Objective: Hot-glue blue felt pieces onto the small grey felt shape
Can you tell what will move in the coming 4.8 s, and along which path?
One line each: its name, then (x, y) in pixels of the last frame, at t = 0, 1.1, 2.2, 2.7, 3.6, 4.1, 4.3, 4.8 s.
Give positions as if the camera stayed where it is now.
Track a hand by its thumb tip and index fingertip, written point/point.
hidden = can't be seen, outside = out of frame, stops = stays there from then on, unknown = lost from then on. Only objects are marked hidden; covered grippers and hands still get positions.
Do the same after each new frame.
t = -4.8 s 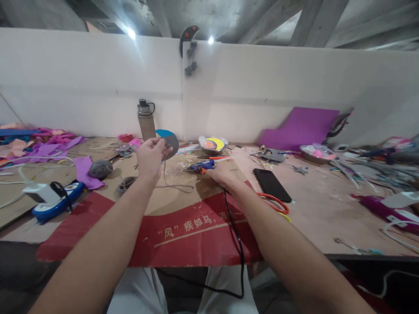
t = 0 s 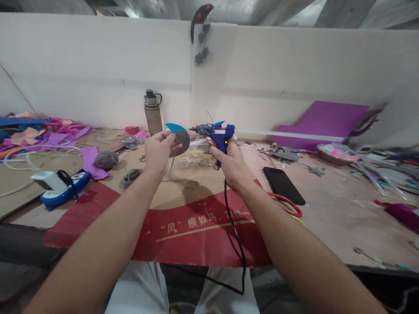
blue felt crescent wrapped in grey yarn: (181, 138) (195, 146) (201, 148) (204, 148) (201, 152) stops
blue hot glue gun: (219, 135) (224, 173) stops
left hand: (176, 134)/(175, 136) (194, 142)/(191, 143) (198, 144)/(192, 145) (201, 143)/(198, 144) (195, 144)/(195, 145) (199, 144)/(198, 144) (199, 145)/(198, 146) (200, 148)/(199, 147)
right hand: (212, 148)/(215, 142) (204, 144)/(206, 146) (210, 141)/(209, 146) (210, 137)/(216, 147) (207, 143)/(212, 148) (205, 143)/(210, 148) (207, 144)/(211, 148) (204, 146)/(206, 149)

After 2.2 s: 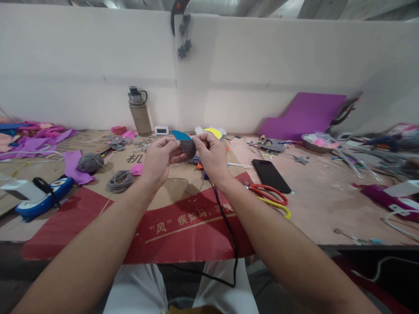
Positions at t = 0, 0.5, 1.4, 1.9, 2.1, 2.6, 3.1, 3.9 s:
left hand: (183, 141)/(177, 143) (186, 141)/(183, 142) (181, 142)/(181, 143) (184, 142)/(184, 142) (185, 143)/(184, 144) (186, 146)/(186, 145) (188, 146)/(188, 144) (187, 146)/(177, 144)

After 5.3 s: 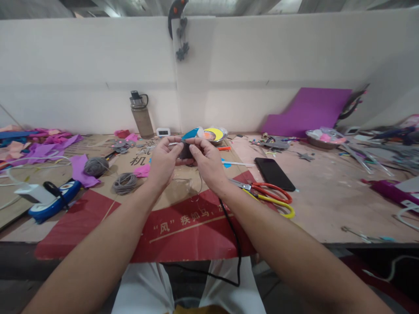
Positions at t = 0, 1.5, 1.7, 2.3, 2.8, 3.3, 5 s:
blue felt crescent wrapped in grey yarn: (187, 147) (155, 134) (156, 137) (163, 141) (166, 140) (165, 139) (164, 137)
blue hot glue gun: hidden (201, 159) (206, 144) (194, 137) (192, 138) (194, 139) hidden
left hand: (185, 143)/(181, 141) (150, 128)/(146, 132) (151, 132)/(148, 134) (160, 135)/(157, 138) (164, 136)/(160, 137) (162, 134)/(159, 137) (160, 134)/(156, 135)
right hand: (190, 145)/(186, 142) (203, 164)/(206, 164) (204, 154)/(204, 151) (190, 149)/(191, 140) (189, 151)/(187, 144) (190, 150)/(189, 138) unknown

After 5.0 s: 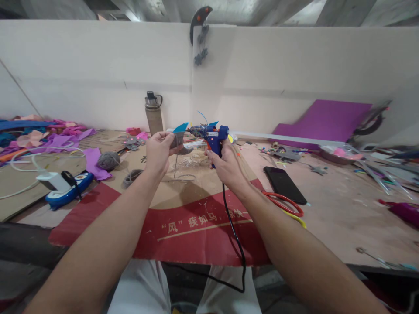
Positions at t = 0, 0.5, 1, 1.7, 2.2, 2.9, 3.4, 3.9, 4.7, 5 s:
blue felt crescent wrapped in grey yarn: (178, 137) (178, 137) (178, 136) (188, 138) (194, 142) (197, 146) (198, 148) (197, 150) stops
blue hot glue gun: hidden (213, 138) (217, 137) (219, 175) stops
left hand: (175, 133)/(171, 134) (174, 134)/(171, 136) (175, 132)/(172, 135) (186, 142)/(185, 139) (189, 138)/(186, 141) (194, 140)/(193, 142) (192, 142)/(195, 141) (195, 143)/(194, 142) (194, 141)/(194, 142) (199, 141)/(195, 144)

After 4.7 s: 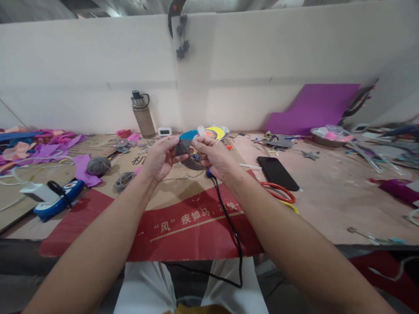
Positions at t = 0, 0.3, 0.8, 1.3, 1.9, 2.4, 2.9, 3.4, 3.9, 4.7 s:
blue felt crescent wrapped in grey yarn: (184, 147) (185, 149) (189, 146) (186, 146) (171, 144) (151, 135) (154, 132) (158, 131) (165, 137) (165, 136)
blue hot glue gun: (208, 171) (208, 171) hidden hidden hidden hidden hidden (207, 128) (196, 132) (197, 133)
left hand: (179, 139)/(180, 140) (184, 138)/(181, 142) (191, 145)/(191, 144) (188, 142)/(182, 144) (161, 135)/(159, 137) (137, 129)/(135, 130) (146, 124)/(142, 129) (153, 127)/(148, 130) (162, 133)/(158, 135) (161, 131)/(158, 133)
right hand: (190, 140)/(195, 145) (189, 139)/(192, 147) (188, 142)/(190, 147) (188, 144)/(189, 147) (186, 148)/(182, 154) (185, 158)/(186, 168) unknown

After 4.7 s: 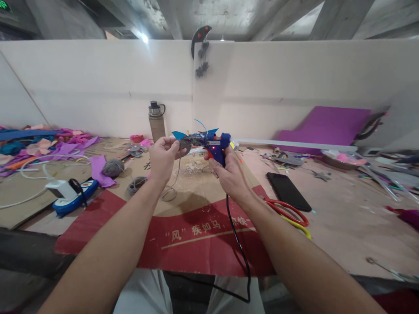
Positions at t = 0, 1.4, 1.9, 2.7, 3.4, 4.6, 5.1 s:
blue felt crescent wrapped in grey yarn: (183, 145) (181, 142) (185, 141) (200, 152) (202, 154) stops
blue hot glue gun: (216, 146) hidden (218, 171) hidden hidden hidden hidden
left hand: (180, 140)/(177, 141) (176, 139)/(173, 141) (183, 144)/(179, 143) (198, 148)/(192, 147) (196, 150)/(193, 150) (197, 151)/(197, 148) (200, 150)/(199, 149)

